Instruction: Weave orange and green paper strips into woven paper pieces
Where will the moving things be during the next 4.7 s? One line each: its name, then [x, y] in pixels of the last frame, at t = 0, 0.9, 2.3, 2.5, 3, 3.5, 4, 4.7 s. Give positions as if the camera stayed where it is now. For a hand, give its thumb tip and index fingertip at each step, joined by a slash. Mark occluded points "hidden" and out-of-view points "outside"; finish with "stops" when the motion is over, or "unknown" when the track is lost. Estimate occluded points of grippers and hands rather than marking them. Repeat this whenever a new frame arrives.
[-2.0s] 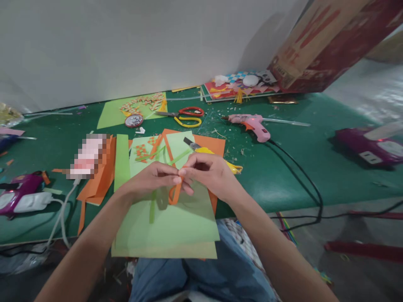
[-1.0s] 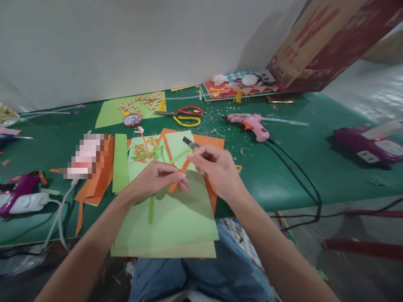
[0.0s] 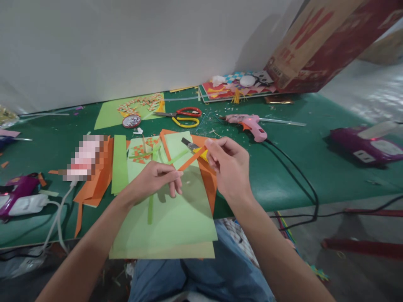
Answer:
orange paper strip: [192, 159] [189, 156] [164, 128] [168, 137] [165, 138] [159, 155] [163, 165] [153, 173]
orange paper strip: [169, 155] [169, 155] [169, 155] [169, 155] [169, 155] [169, 155] [169, 155] [166, 166]
left hand: [185, 173]/[182, 191] [177, 166]/[175, 184] [136, 132]/[137, 147] [150, 146]/[146, 151] [151, 149]/[147, 153] [153, 152]/[150, 156] [158, 153]/[162, 152] [160, 154]/[165, 146]
right hand: [205, 139]/[213, 154] [208, 136]/[217, 155] [192, 122]/[198, 133] [184, 127]/[189, 134] [187, 124]/[190, 132] [170, 153]/[175, 158] [173, 162]/[172, 164] [170, 178]/[173, 172]

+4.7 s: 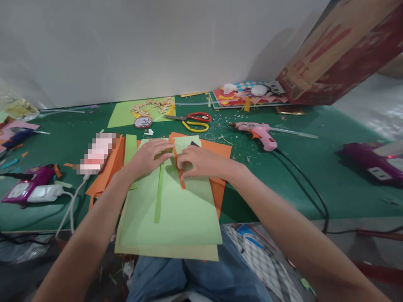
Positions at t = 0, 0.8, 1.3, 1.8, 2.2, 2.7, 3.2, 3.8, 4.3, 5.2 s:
orange paper strip: [165, 171] [153, 180] stops
orange paper strip: [179, 165] [177, 150] [175, 148] [188, 135] [176, 150] [178, 149] [183, 145] [192, 137] [201, 132] [186, 158]
left hand: [172, 154]/[176, 147] [169, 156]/[175, 155] [168, 153]/[172, 152] [168, 152]/[171, 153] [168, 145]/[173, 149] [177, 156]/[176, 161] [179, 158]/[176, 164] [179, 160]/[178, 165] [176, 154]/[176, 159] [176, 151]/[175, 147]
right hand: [180, 178]/[182, 173] [184, 131]/[190, 141] [186, 130]/[190, 138] [185, 135]/[189, 142] [185, 134]/[189, 141] [186, 127]/[190, 139] [175, 143]/[181, 153] [201, 111]/[202, 123] [228, 85]/[213, 107] [172, 150]/[191, 159]

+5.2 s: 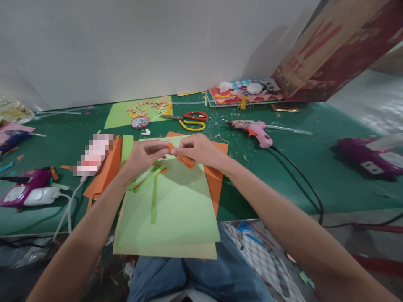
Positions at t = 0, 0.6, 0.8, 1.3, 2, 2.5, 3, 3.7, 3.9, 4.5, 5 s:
orange paper strip: [182, 158] [184, 162] [183, 159] [185, 159] [185, 159] [185, 159] [184, 158] [172, 148] [171, 146] [169, 139] [169, 139]
left hand: [172, 150]/[172, 146] [171, 149]/[173, 147] [170, 148]/[172, 143] [171, 147]/[172, 142] [170, 148]/[172, 143] [171, 149]/[172, 144] [171, 149]/[173, 144] [168, 143]/[167, 139] [165, 141]/[165, 137] [155, 134]/[156, 130] [155, 134]/[156, 131]
right hand: [168, 150]/[187, 158] [167, 153]/[185, 160] [169, 152]/[177, 150] [171, 151]/[176, 160] [170, 153]/[179, 159] [170, 153]/[179, 159] [170, 153]/[179, 159] [173, 151]/[179, 157] [174, 150]/[180, 157] [179, 144]/[184, 150] [180, 143]/[186, 149]

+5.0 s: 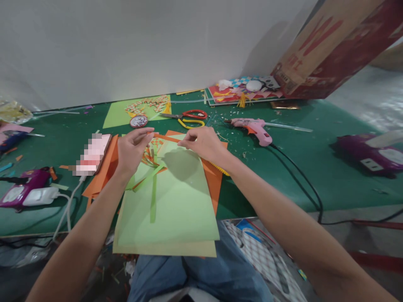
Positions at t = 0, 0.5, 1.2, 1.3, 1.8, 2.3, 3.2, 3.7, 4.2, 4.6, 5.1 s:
orange paper strip: [167, 138] [163, 133] [166, 135] [166, 135] [167, 143] [161, 162] [162, 160] [171, 146] [177, 138] stops
left hand: [154, 133]/[154, 130] [149, 130]/[148, 127] [151, 131]/[150, 129] [152, 132]/[152, 130] [164, 140]/[168, 149] [168, 146]/[172, 158] [172, 149]/[173, 164] [171, 150]/[172, 164] stops
right hand: [179, 142]/[185, 148] [179, 139]/[182, 139] [180, 138]/[185, 144] [182, 136]/[184, 142] [182, 129]/[184, 132] [171, 144]/[176, 150] [174, 141]/[179, 144] [178, 132]/[183, 135] [167, 144]/[176, 150] [170, 144]/[178, 153] [170, 143]/[180, 153]

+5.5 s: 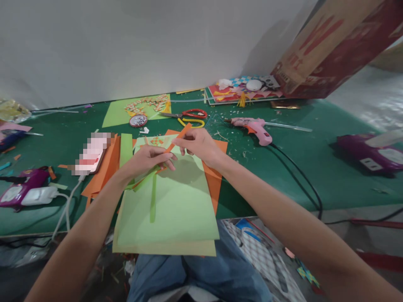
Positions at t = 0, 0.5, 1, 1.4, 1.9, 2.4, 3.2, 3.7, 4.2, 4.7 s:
orange paper strip: [179, 137] [182, 137] [182, 135] [182, 135] [183, 135] [182, 137] [177, 141] [177, 139] [177, 137] [173, 149]
left hand: [174, 155]/[174, 166] [172, 150]/[176, 160] [172, 149]/[174, 164] [173, 150]/[174, 165] [172, 150]/[173, 165] [172, 152]/[175, 160] [172, 151]/[174, 158] [172, 149]/[173, 157] [171, 147]/[172, 155] [169, 142]/[173, 153]
right hand: [171, 140]/[181, 150] [168, 147]/[179, 156] [169, 146]/[176, 154] [169, 147]/[177, 154] [169, 146]/[176, 154] [169, 147]/[176, 155] [182, 130]/[187, 135] [184, 127]/[187, 130] [186, 125]/[185, 127] [180, 133]/[182, 136]

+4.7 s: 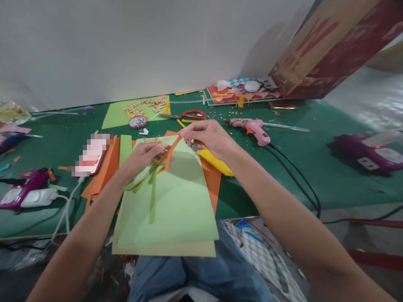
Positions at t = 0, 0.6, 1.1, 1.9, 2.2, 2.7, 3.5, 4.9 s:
orange paper strip: [172, 150] [161, 162] [159, 166] [173, 143] [177, 138] [180, 134] [180, 133] [169, 134]
left hand: [168, 143]/[172, 154] [170, 148]/[176, 156] [172, 151]/[173, 162] [172, 152]/[170, 166] [171, 151]/[167, 166] [173, 153]/[168, 167] [171, 151]/[169, 166] [163, 145]/[159, 164]
right hand: [179, 135]/[181, 137] [169, 145]/[170, 149] [169, 143]/[173, 149] [169, 143]/[179, 150] [174, 132]/[186, 141] [165, 145]/[177, 152] [166, 140]/[178, 150] [179, 117]/[183, 133]

